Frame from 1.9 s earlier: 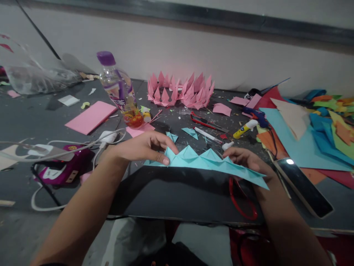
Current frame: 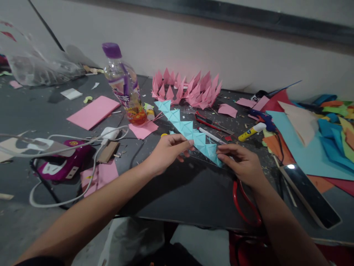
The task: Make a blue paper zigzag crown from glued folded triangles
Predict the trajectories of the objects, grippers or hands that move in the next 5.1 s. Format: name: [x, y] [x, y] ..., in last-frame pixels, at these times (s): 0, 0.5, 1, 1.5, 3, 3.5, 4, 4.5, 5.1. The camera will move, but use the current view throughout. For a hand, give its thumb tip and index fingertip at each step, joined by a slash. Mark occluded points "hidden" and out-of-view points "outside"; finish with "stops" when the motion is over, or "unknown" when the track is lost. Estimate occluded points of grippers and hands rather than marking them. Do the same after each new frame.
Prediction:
blue zigzag paper strip: [189, 132] [189, 131] [181, 148] stops
left hand: [196, 143]/[192, 150] [193, 143]/[192, 149] [203, 153]/[201, 151] [209, 169]/[209, 174] stops
right hand: [216, 157]/[215, 150] [220, 153]/[219, 148] [213, 157]/[209, 154] [210, 170]/[207, 172] [210, 170]/[209, 175] [211, 170]/[210, 177] [209, 172]/[209, 177] [212, 170]/[211, 176] [209, 170]/[209, 175]

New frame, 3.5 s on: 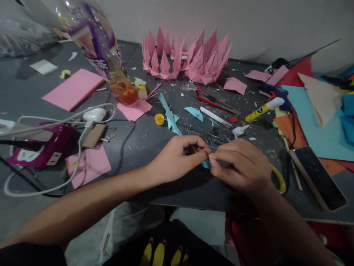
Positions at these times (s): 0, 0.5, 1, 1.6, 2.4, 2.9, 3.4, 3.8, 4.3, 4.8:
blue zigzag paper strip: [176, 129] [176, 129] [176, 129] [176, 129] [176, 129] [176, 129] [176, 129] [176, 129] [170, 126] [190, 151]
yellow glue stick: [264, 109] [264, 109] [264, 109] [264, 109] [264, 109] [264, 109] [264, 109] [264, 109] [261, 109] [273, 104]
clear plastic ruler: hidden hidden hidden hidden hidden hidden [213, 135] [207, 135] [205, 132] [205, 132]
left hand: [209, 154]/[210, 159] [209, 152]/[210, 158] [209, 154]/[210, 159] [209, 153]/[210, 159] [211, 155]/[213, 160] [214, 153]/[217, 157] [195, 128]/[194, 130] [179, 105]/[172, 120] [191, 152]/[192, 154] [191, 147]/[196, 151]
right hand: [212, 155]/[211, 164] [210, 157]/[209, 162] [213, 154]/[212, 162] [210, 155]/[209, 161] [213, 151]/[213, 157] [213, 150]/[214, 153] [234, 127]/[229, 129] [234, 125]/[230, 126] [249, 117]/[258, 118] [261, 109]/[262, 108]

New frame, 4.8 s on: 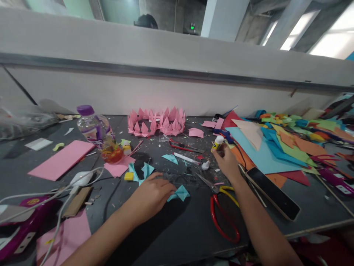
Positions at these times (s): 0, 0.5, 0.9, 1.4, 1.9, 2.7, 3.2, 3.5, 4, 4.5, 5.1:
blue zigzag paper strip: [173, 194] [138, 188] [149, 182] [156, 181] [156, 181] [142, 177] [148, 177] [147, 177] [142, 178] [141, 181] [147, 174]
yellow glue stick: [218, 144] [214, 141] [217, 148] [215, 149] [214, 150] [206, 156] [187, 176] [187, 177] [188, 178] [192, 175] [182, 182]
yellow glue cap: [129, 177] [129, 177] [129, 177] hidden hidden [162, 162] stops
left hand: [170, 190]/[176, 193] [175, 192]/[174, 195] [171, 193]/[169, 191] [135, 204]/[138, 191] unknown
right hand: [213, 149]/[215, 147] [214, 148]/[214, 144] [215, 148]/[216, 145] [216, 148]/[215, 145] [214, 149]/[212, 146] [205, 156]/[203, 152] [186, 180]/[181, 175] [185, 182]/[182, 177] [186, 184]/[180, 176] [190, 180]/[185, 173] [183, 186]/[174, 183]

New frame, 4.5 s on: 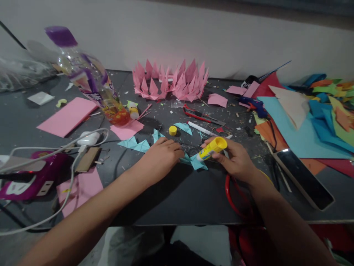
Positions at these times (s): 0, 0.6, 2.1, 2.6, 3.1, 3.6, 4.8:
blue zigzag paper strip: [148, 148] [155, 142] [166, 150] [166, 151] [167, 150] [170, 147] [156, 150]
yellow glue stick: [212, 149] [196, 155] [223, 131] [219, 134] [223, 132] [231, 128] [225, 134]
left hand: [180, 159]/[179, 161] [179, 159]/[182, 159] [187, 175]/[194, 167] [187, 177]/[194, 166] [211, 175]/[209, 173] [208, 175]/[208, 174] [191, 168]/[192, 167]
right hand: [208, 155]/[201, 146] [196, 160]/[186, 155] [225, 134]/[219, 127] [220, 136]/[215, 129] [223, 135]/[218, 127] [231, 130]/[228, 123] [226, 134]/[224, 130]

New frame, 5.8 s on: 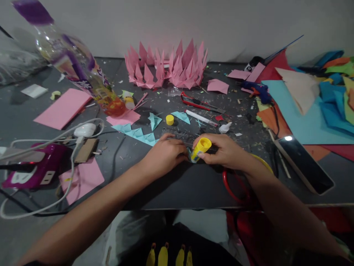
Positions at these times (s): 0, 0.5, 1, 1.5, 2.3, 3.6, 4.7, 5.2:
blue zigzag paper strip: [152, 140] [149, 141] [151, 140] [151, 140] [159, 146] stops
yellow glue stick: [200, 149] [199, 142] [201, 146] [200, 147] [269, 94] [245, 105] stops
folded blue paper triangle: [154, 120] [154, 120] [154, 120] [154, 120] [152, 122] [189, 145] [204, 161] [203, 163]
left hand: [186, 158]/[186, 158] [186, 157]/[185, 159] [189, 157]/[184, 159] [188, 159]/[184, 159] [154, 119]/[152, 118] [193, 152]/[184, 147] [194, 161]/[190, 162] [192, 162]/[190, 164]
right hand: [199, 154]/[195, 150] [193, 141]/[198, 140] [194, 143]/[203, 143] [193, 144]/[202, 145] [259, 104]/[269, 101] [191, 151]/[189, 145] [201, 160]/[197, 159] [198, 160]/[193, 160]

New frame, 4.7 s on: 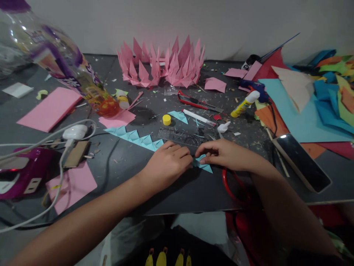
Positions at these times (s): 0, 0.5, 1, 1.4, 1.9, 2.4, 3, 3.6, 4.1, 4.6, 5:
blue zigzag paper strip: [155, 145] [156, 145] [156, 145] [159, 146] [160, 146] [156, 150] [136, 161] [134, 162] [126, 162] [136, 166] [132, 163]
yellow glue stick: [244, 104] [244, 104] [244, 104] [244, 104] [244, 104] [244, 104] [244, 104] [244, 104] [244, 98] [218, 116] [185, 151]
folded blue paper triangle: [202, 163] [202, 165] [201, 166] [202, 166] [202, 164] [196, 159] [191, 159] [193, 160] [189, 160] [190, 160] [185, 164]
left hand: [193, 163]/[188, 164] [190, 164]/[188, 165] [189, 167]/[188, 166] [189, 173]/[191, 167] [190, 179]/[193, 165] [190, 171]/[188, 171] [181, 164]/[181, 160] [187, 161]/[184, 161] [174, 160]/[173, 157] [172, 168]/[172, 170] [170, 164]/[172, 168]
right hand: [199, 161]/[196, 160] [197, 161]/[192, 162] [196, 161]/[190, 161] [196, 160]/[191, 162] [198, 172]/[191, 162] [203, 166]/[193, 160] [196, 162]/[188, 156] [256, 113]/[265, 116] [235, 106]/[236, 103] [216, 127]/[206, 116] [181, 157]/[181, 156]

